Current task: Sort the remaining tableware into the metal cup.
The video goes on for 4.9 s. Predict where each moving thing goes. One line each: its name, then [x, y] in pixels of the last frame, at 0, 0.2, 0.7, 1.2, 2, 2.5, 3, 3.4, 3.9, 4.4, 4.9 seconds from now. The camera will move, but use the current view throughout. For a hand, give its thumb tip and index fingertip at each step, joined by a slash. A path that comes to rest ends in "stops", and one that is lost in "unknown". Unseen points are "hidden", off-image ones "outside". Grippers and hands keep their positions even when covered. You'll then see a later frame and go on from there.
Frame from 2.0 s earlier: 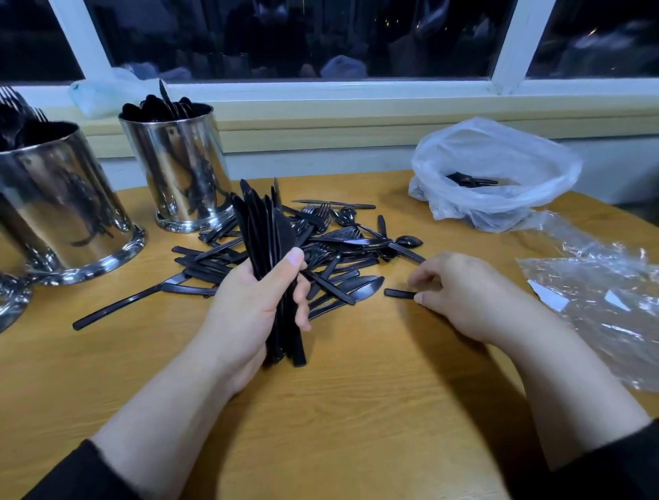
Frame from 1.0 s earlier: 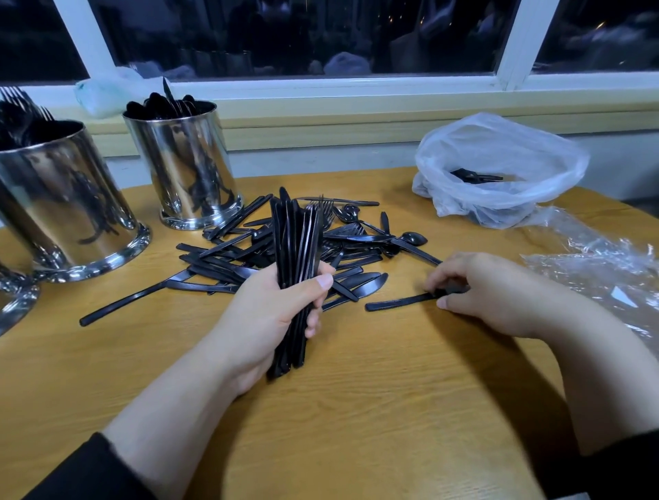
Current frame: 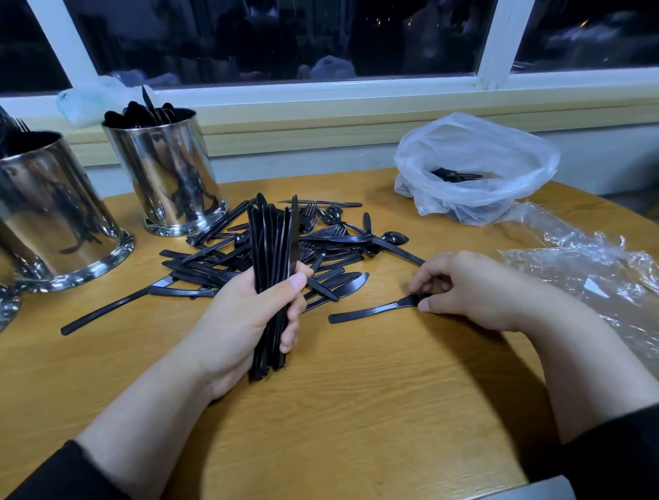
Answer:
bundle of black plastic knives: [272, 282] [271, 282] [265, 277] [282, 281] [284, 290] [268, 283] [279, 289] [272, 290] [271, 289] [277, 288] [264, 278]
black plastic knife: [393, 306] [391, 310] [372, 291] [319, 293] [297, 305] hidden hidden hidden hidden hidden hidden
black plastic knife: [414, 259] [414, 259] hidden hidden [421, 263] [385, 264] [307, 275] hidden hidden hidden hidden
left hand: [306, 275]/[314, 271] [305, 274]/[313, 271] [297, 264]/[303, 273] [310, 276]/[315, 292] [319, 287]/[305, 302] [300, 268]/[307, 273] [307, 273]/[313, 281] [317, 293]/[312, 298] [309, 319]/[305, 314] [309, 320]/[304, 312] [290, 312]/[269, 313]
right hand: [415, 307]/[410, 296] [415, 309]/[413, 299] [407, 280]/[399, 272] [338, 263]/[335, 239] [432, 272]/[436, 269] [409, 240]/[398, 242] [326, 261]/[301, 267] [292, 241]/[278, 232] [276, 255]/[275, 245] [284, 239]/[279, 239] [259, 218]/[260, 205]

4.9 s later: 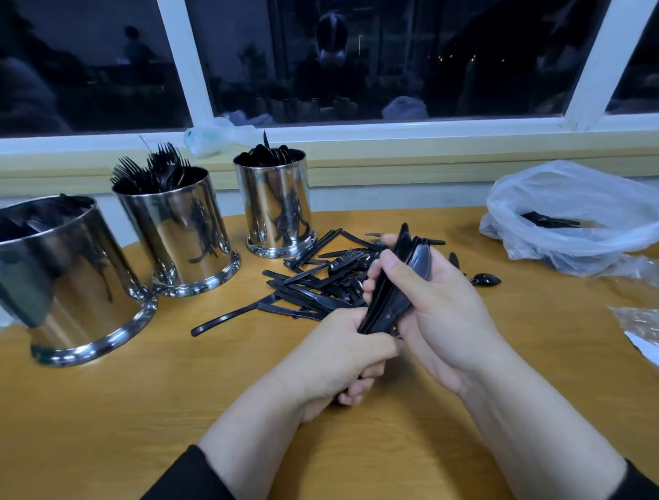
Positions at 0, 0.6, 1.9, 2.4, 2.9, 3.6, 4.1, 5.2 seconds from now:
bundle of black plastic knives: [383, 311] [197, 277] outside outside outside hidden hidden hidden
left hand: [397, 345]/[381, 345] [227, 314]/[220, 313] [10, 271]/[37, 299] [22, 268]/[50, 296] [132, 270]/[143, 294] [345, 265]/[353, 262] [337, 264]/[347, 266] [380, 278]/[389, 263]
right hand: [384, 256]/[381, 244] [193, 211]/[203, 231] [3, 168]/[30, 188] [11, 181]/[22, 190] [175, 231]/[166, 232] [434, 268]/[420, 258] [422, 278]/[414, 271] [406, 271]/[395, 269]

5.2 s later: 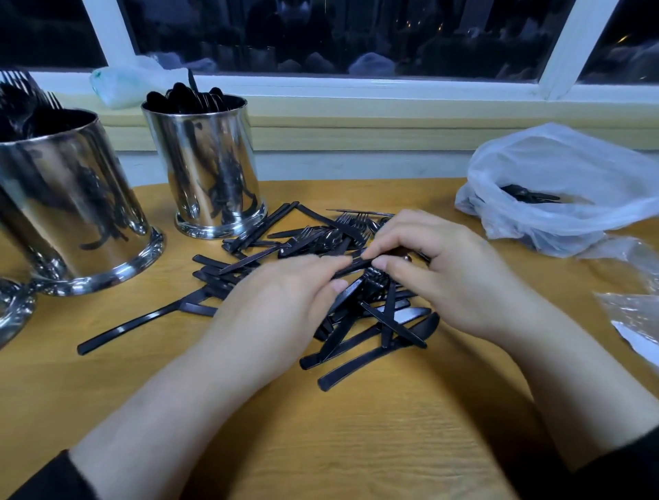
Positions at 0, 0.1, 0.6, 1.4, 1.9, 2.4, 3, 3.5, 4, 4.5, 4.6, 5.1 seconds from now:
black plastic knife: [348, 269] [327, 261] [228, 242] [204, 240] [194, 229] [194, 246] hidden hidden hidden hidden hidden hidden
black plastic knife: hidden hidden hidden [258, 305] [254, 281] [214, 242] hidden hidden hidden hidden hidden hidden
black plastic knife: hidden hidden hidden hidden [236, 316] [236, 316] [233, 316] [230, 277] hidden hidden hidden hidden
black plastic knife: hidden hidden hidden hidden hidden hidden [228, 322] [228, 322] [228, 322] [237, 311] [235, 293] [223, 301]
bundle of black plastic knives: hidden hidden hidden hidden hidden hidden [171, 231] [210, 251] [185, 241] [183, 229] [180, 227] [224, 259]
left hand: [344, 271]/[355, 249] [321, 261]/[331, 267] [222, 252]/[246, 261] [205, 240]/[229, 245] [192, 231]/[214, 250] [199, 245]/[215, 266] [179, 230]/[196, 255] [209, 258]/[225, 278] [196, 242]/[192, 274] [183, 233]/[205, 258] [185, 235]/[195, 264] [224, 268]/[221, 293]
right hand: [377, 260]/[363, 258] [380, 242]/[364, 216] [343, 293]/[336, 288] [272, 307]/[279, 299] [300, 257]/[297, 271] [286, 253]/[283, 258] [273, 309]/[270, 310] [272, 256]/[265, 263] [281, 313]/[278, 299] [284, 293]/[285, 305] [287, 279]/[288, 293] [265, 275]/[265, 289]

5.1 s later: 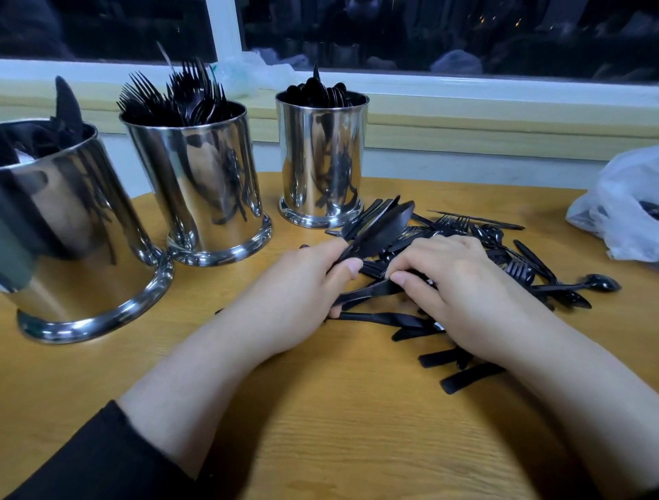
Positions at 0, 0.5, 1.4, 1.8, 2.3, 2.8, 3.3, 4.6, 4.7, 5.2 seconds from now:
black plastic knife: [373, 291] [329, 212] hidden hidden hidden hidden hidden hidden hidden hidden
black plastic knife: [373, 318] [373, 318] [381, 275] [388, 281] hidden hidden hidden hidden hidden hidden
black plastic knife: [263, 299] [263, 299] [263, 299] [263, 299] [263, 299] [276, 290] [280, 293] hidden hidden hidden
black plastic knife: [488, 370] [488, 370] [488, 370] [488, 370] [488, 370] [488, 370] [488, 370] [488, 370] [499, 362] [501, 362]
bundle of black plastic knives: [355, 249] [316, 228] [346, 247] [370, 271] [281, 235] [275, 266] [279, 269] [433, 281] [442, 284] [436, 284]
left hand: [356, 258]/[349, 282] [335, 232]/[324, 259] [352, 259]/[348, 280] [382, 289]/[368, 305] [300, 247]/[278, 261] [295, 290]/[271, 292] [294, 294]/[270, 296] [461, 287]/[445, 303] [471, 293]/[448, 308] [468, 289]/[444, 306]
right hand: [398, 270]/[389, 283] [408, 275]/[405, 267] [409, 257]/[402, 272] [445, 223]/[435, 181] [415, 247]/[387, 242] [407, 262]/[381, 263] [411, 255]/[384, 257] [557, 338]/[547, 331] [554, 351]/[546, 336] [555, 365]/[547, 347]

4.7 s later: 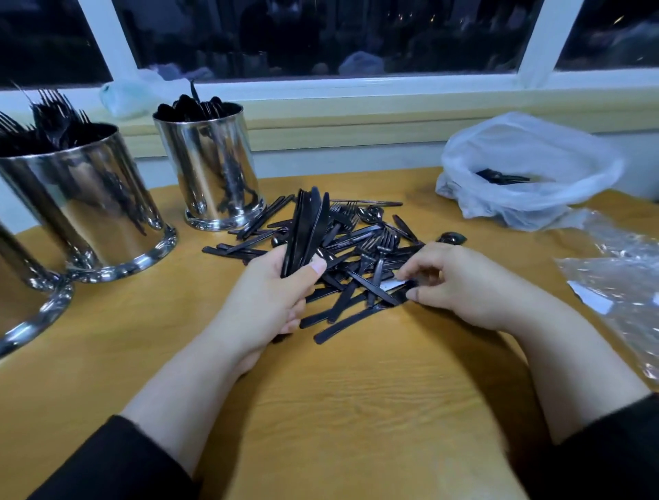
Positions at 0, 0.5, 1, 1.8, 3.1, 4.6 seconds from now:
bundle of black plastic knives: [298, 256] [294, 258] [290, 257] [304, 262] [287, 260] [322, 291]
left hand: [322, 259]/[305, 274] [320, 256]/[310, 274] [311, 251]/[316, 259] [315, 256]/[328, 273] [304, 248]/[312, 262] [359, 305]/[341, 312]
right hand: [404, 295]/[396, 285] [403, 305]/[397, 292] [405, 307]/[405, 298] [407, 274]/[402, 269] [400, 280]/[399, 277] [339, 231]/[337, 251]

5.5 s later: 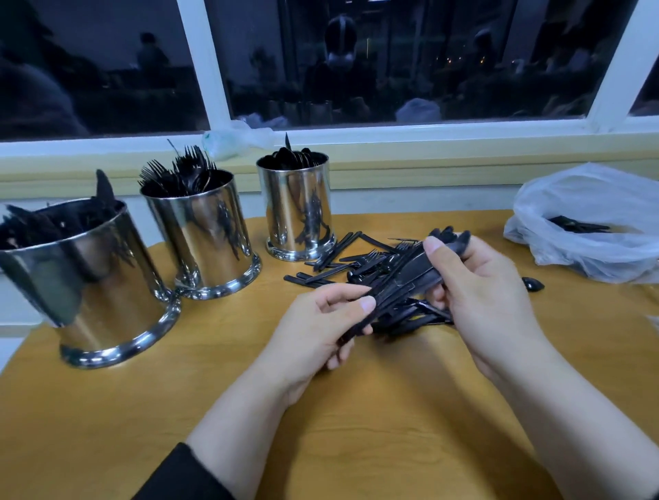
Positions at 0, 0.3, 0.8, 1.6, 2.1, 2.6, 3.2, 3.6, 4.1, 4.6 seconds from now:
bundle of black plastic knives: [396, 286] [326, 236] [65, 97] [108, 208] [98, 208] [98, 208] hidden hidden hidden hidden
pile of black plastic cutlery: [386, 276] [386, 276] [386, 276] [386, 276] [386, 276] [386, 276] [394, 293] [389, 300] [381, 325] [403, 322]
left hand: [371, 301]/[375, 295] [251, 272]/[268, 269] [44, 283]/[60, 297] [39, 281]/[51, 290] [193, 283]/[201, 304] [322, 270]/[321, 257] [361, 250]/[350, 242] [364, 261]/[357, 254] [357, 285]/[351, 268] [424, 297]/[421, 284]
right hand: [429, 240]/[425, 260] [330, 172]/[328, 209] outside/[24, 50] [29, 159]/[49, 188] [293, 224]/[278, 244] [419, 274]/[408, 270] [406, 244]/[414, 227] [398, 263]/[405, 249] [393, 282]/[392, 258] [510, 283]/[500, 287]

